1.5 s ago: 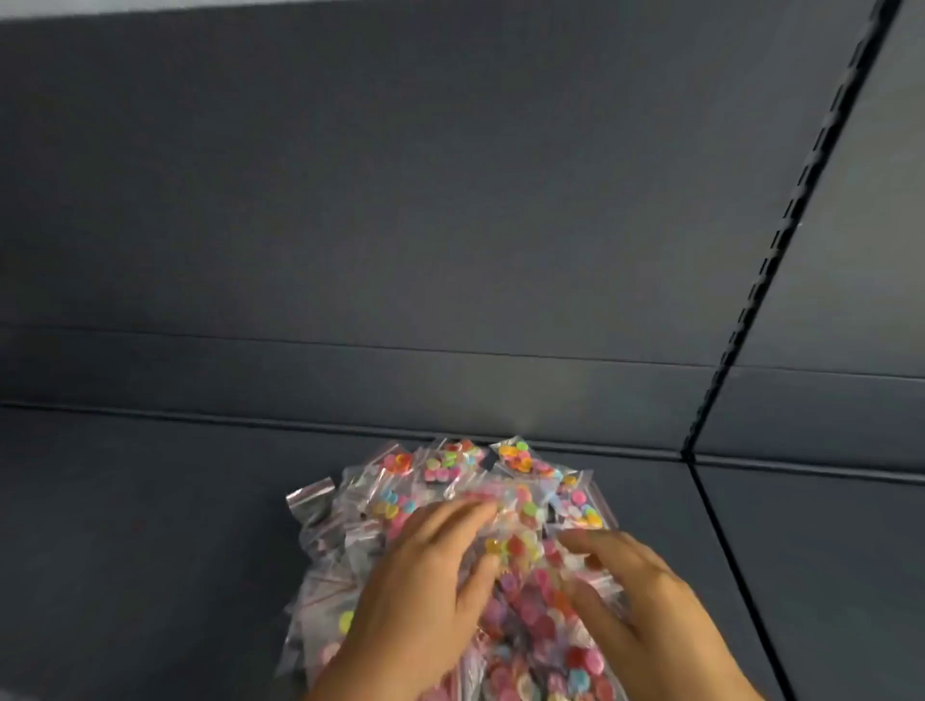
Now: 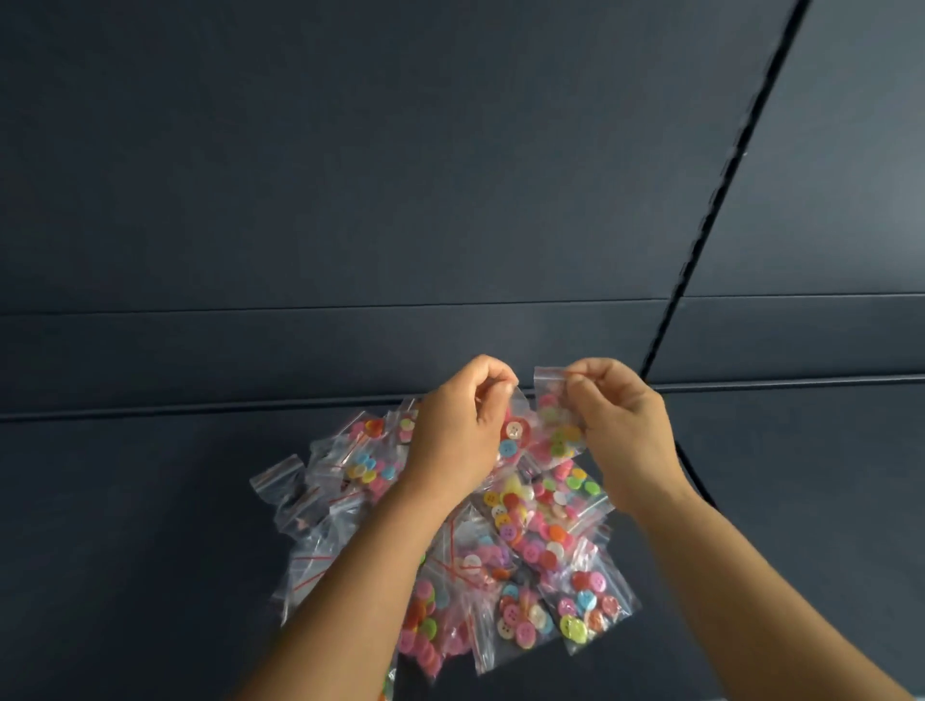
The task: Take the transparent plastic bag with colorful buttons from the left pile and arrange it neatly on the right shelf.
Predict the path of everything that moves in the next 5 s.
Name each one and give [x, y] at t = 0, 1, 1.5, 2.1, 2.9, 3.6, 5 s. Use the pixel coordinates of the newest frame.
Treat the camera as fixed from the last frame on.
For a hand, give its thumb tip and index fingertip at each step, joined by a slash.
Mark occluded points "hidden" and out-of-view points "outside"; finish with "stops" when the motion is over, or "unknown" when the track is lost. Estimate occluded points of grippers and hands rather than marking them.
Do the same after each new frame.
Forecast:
clear bag of colorful buttons: [509, 431] [738, 443] [733, 437] [725, 431] [705, 410] stops
clear bag of colorful buttons: [558, 413] [759, 439] [757, 446] [758, 428] [737, 408] stops
left hand: [505, 381]/[517, 389] [728, 415]/[735, 402] [752, 449]/[738, 411] [735, 435]/[726, 417] [708, 415]/[695, 384] [595, 477]/[562, 413] [518, 470]/[466, 407]
right hand: [570, 378]/[563, 381] [776, 422]/[762, 396] [777, 439]/[748, 410] [777, 435]/[753, 437] [753, 410]/[733, 409] [610, 478]/[590, 418] [545, 454]/[537, 450]

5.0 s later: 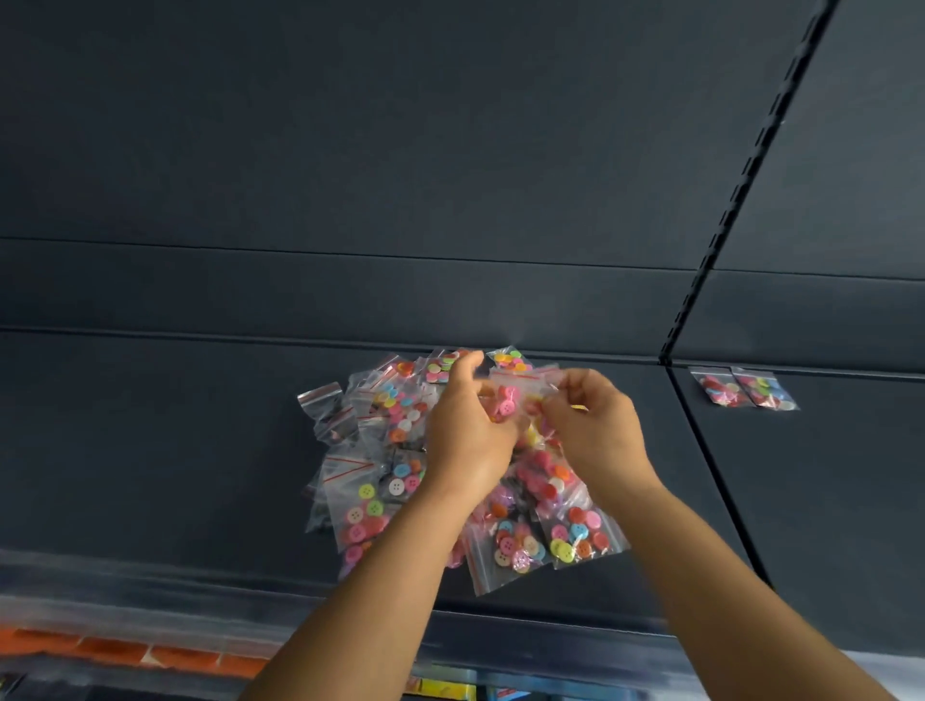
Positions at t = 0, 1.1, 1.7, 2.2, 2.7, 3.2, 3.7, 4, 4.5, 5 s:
clear bag of colorful buttons: [503, 402] [856, 408] [848, 426] [820, 401] [809, 392] stops
clear bag of colorful buttons: [539, 412] [897, 418] [899, 424] [866, 405] [852, 395] [858, 396] stops
left hand: [524, 407]/[483, 348] [877, 415]/[869, 411] [860, 419]/[851, 400] [826, 412]/[825, 390] [809, 405]/[811, 386] [818, 404]/[819, 367] [777, 413]/[745, 353] [644, 452]/[609, 386] [546, 489]/[522, 440] [562, 480]/[541, 426]
right hand: [550, 396]/[542, 390] [910, 416]/[909, 407] [918, 424]/[897, 402] [876, 406]/[859, 418] [866, 398]/[848, 404] [879, 396]/[860, 390] [794, 415]/[780, 352] [667, 449]/[654, 381] [574, 488]/[560, 452] [594, 477]/[600, 431]

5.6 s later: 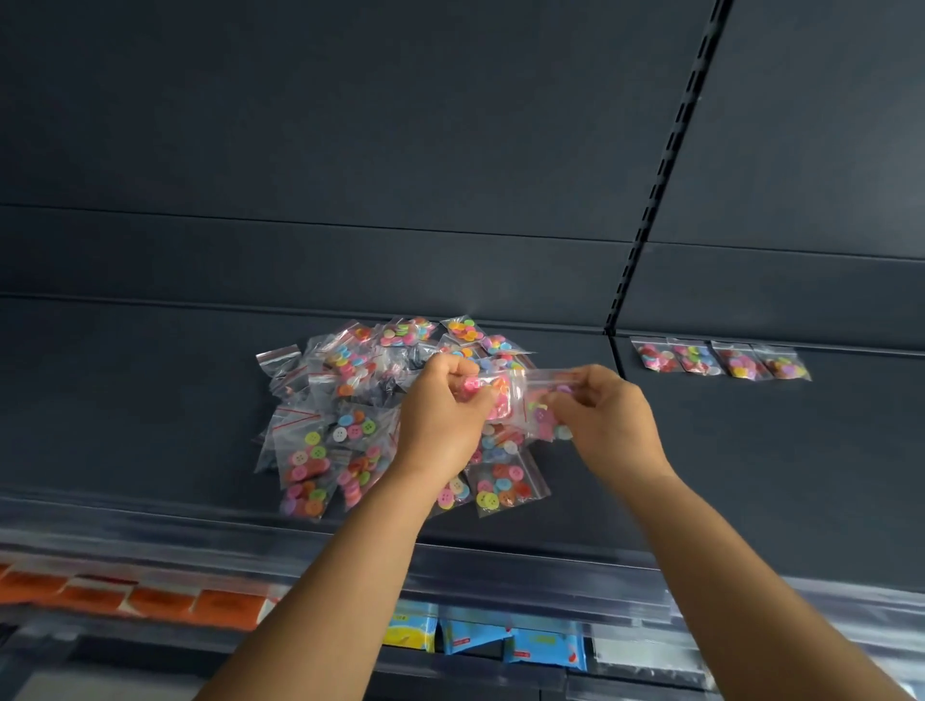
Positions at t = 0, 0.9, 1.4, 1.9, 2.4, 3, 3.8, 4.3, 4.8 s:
clear bag of colorful buttons: [493, 396] [685, 405] [679, 416] [684, 401] [676, 398] stops
clear bag of colorful buttons: [549, 406] [727, 415] [718, 419] [719, 400] stops
clear bag of colorful buttons: hidden hidden hidden hidden hidden hidden hidden [522, 364] [679, 384]
clear bag of colorful buttons: hidden [537, 407] [537, 407] [537, 407] [537, 407] [537, 407] [523, 411] [569, 375] [716, 407]
left hand: [495, 384]/[483, 370] [685, 399]/[673, 350] [676, 415]/[679, 398] [686, 403]/[681, 374] [674, 392]/[663, 345] [495, 406]/[480, 352] [474, 384]/[476, 370] [525, 370]/[544, 364] [688, 372]/[667, 361]
right hand: [547, 391]/[552, 389] [729, 402]/[739, 378] [716, 416]/[705, 421] [718, 395]/[707, 395] [701, 386]/[692, 360] [538, 408]/[519, 373] [523, 404]/[522, 400] [564, 354]/[564, 374] [693, 371]/[709, 366]

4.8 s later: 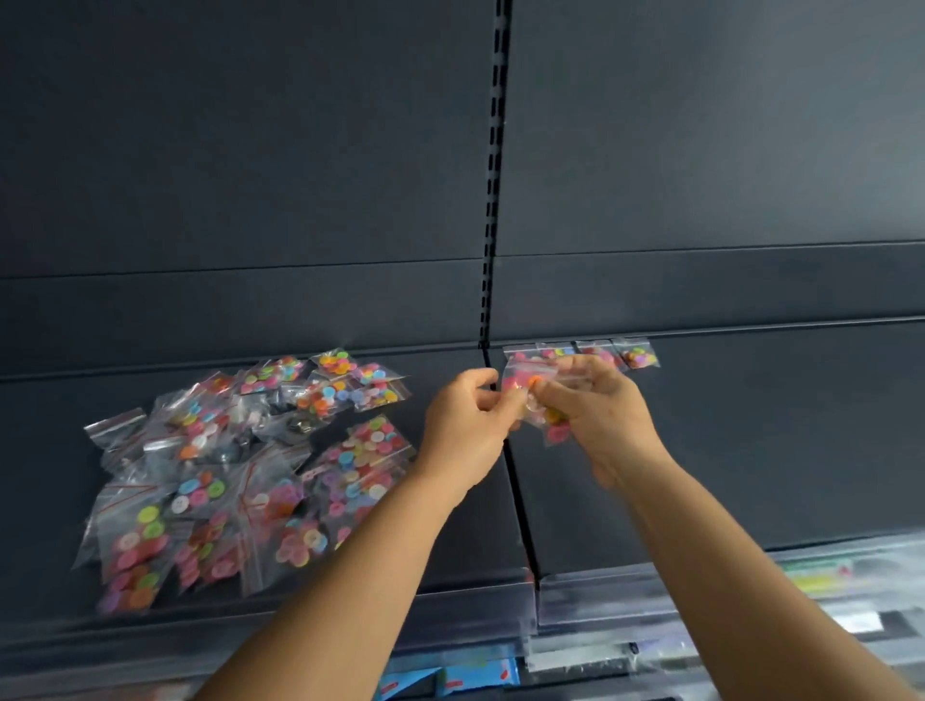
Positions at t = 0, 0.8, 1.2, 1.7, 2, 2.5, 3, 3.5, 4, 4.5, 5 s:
clear bag of colorful buttons: [523, 393] [645, 405] [645, 419] [622, 400] stops
clear bag of colorful buttons: [555, 412] [687, 409] [678, 407] [661, 392] stops
clear bag of colorful buttons: hidden hidden hidden hidden [383, 521] [383, 521] [372, 518] [362, 515] [363, 491] [336, 450] [323, 449]
left hand: [525, 382]/[512, 372] [645, 392]/[631, 382] [653, 414]/[648, 417] [631, 403]/[627, 384] [635, 400]/[628, 386] [624, 408]/[605, 361] [451, 455]/[423, 397] [372, 508]/[357, 459] [364, 492]/[361, 483] [325, 451]/[325, 455] [310, 450]/[314, 446]
right hand: [532, 380]/[547, 372] [678, 377]/[678, 370] [682, 417]/[666, 409] [660, 395]/[646, 388] [661, 392]/[645, 388] [634, 402]/[624, 365] [457, 454]/[452, 390] [370, 508]/[371, 470] [383, 492]/[388, 487] [405, 427]/[407, 411] [393, 440]/[386, 439]

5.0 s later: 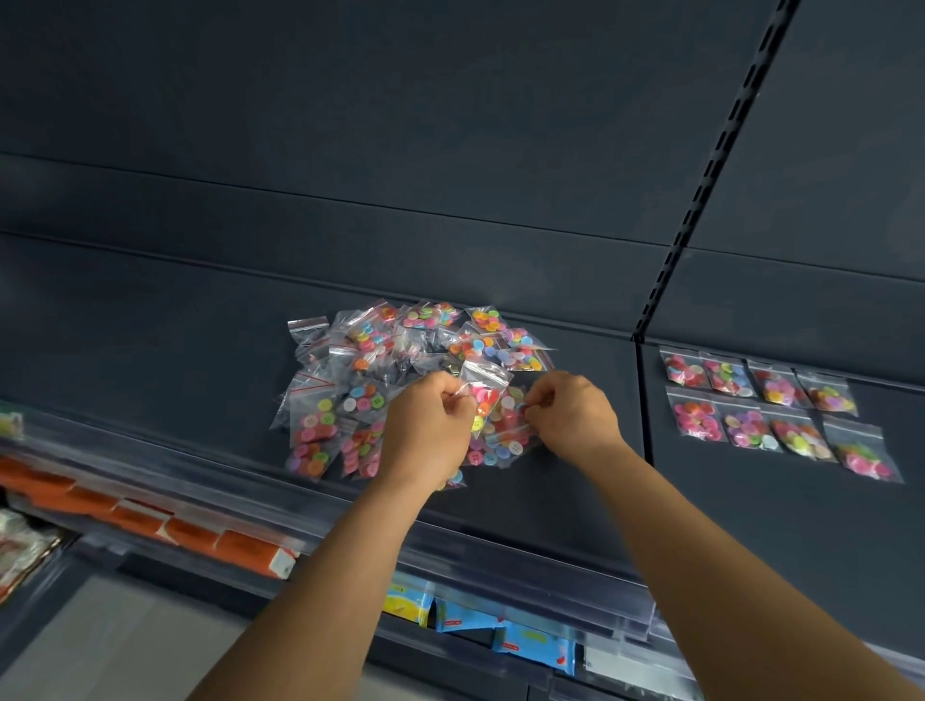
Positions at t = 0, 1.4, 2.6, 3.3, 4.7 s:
clear bag of colorful buttons: [481, 395] [709, 461] [720, 477] stops
clear bag of colorful buttons: [517, 419] [770, 483] [779, 488] stops
left hand: [465, 392]/[468, 390] [696, 444]/[681, 437] [729, 485]/[721, 455] [572, 449]/[561, 385] [539, 409]/[522, 400]
right hand: [533, 406]/[527, 403] [781, 470]/[799, 453] [771, 485]/[756, 480] [591, 439]/[593, 383] [556, 411]/[559, 411]

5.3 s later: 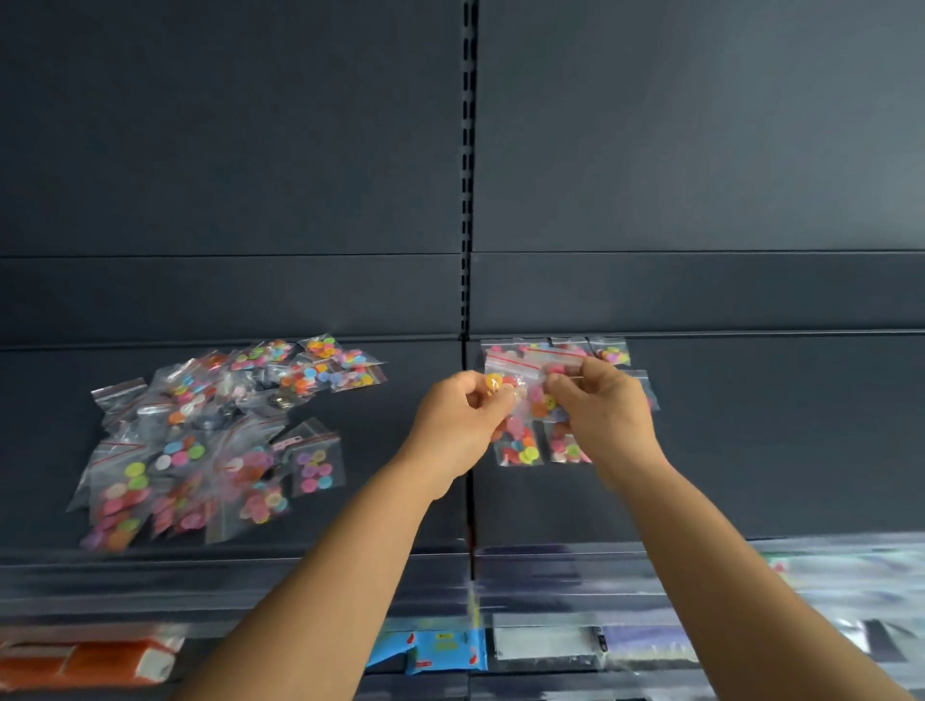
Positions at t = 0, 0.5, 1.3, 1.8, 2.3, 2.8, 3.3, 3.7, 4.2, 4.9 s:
clear bag of colorful buttons: [504, 400] [629, 428] [612, 438] stops
clear bag of colorful buttons: [549, 387] [674, 424] [652, 435] [643, 435] stops
clear bag of colorful buttons: [249, 460] [249, 460] [249, 460] [249, 460] [249, 460] [249, 460] [249, 460] [277, 448] [295, 449] [283, 428]
clear bag of colorful buttons: [315, 465] [315, 465] [315, 465] [315, 465] [315, 465] [315, 465] [308, 466] [339, 448] [342, 442] [351, 425]
left hand: [512, 386]/[513, 398] [636, 421]/[609, 407] [622, 436]/[612, 425] [618, 412]/[608, 377] [611, 414]/[601, 375] [440, 450]/[413, 394] [262, 480]/[259, 438] [280, 463]/[297, 434] [286, 456]/[266, 419] [274, 416]/[268, 407]
right hand: [553, 373]/[544, 380] [680, 404]/[681, 393] [649, 429]/[638, 425] [634, 406]/[618, 394] [629, 403]/[620, 389] [457, 448]/[449, 390] [303, 478]/[294, 457] [335, 455]/[329, 451] [322, 451]/[346, 413] [328, 423]/[349, 400]

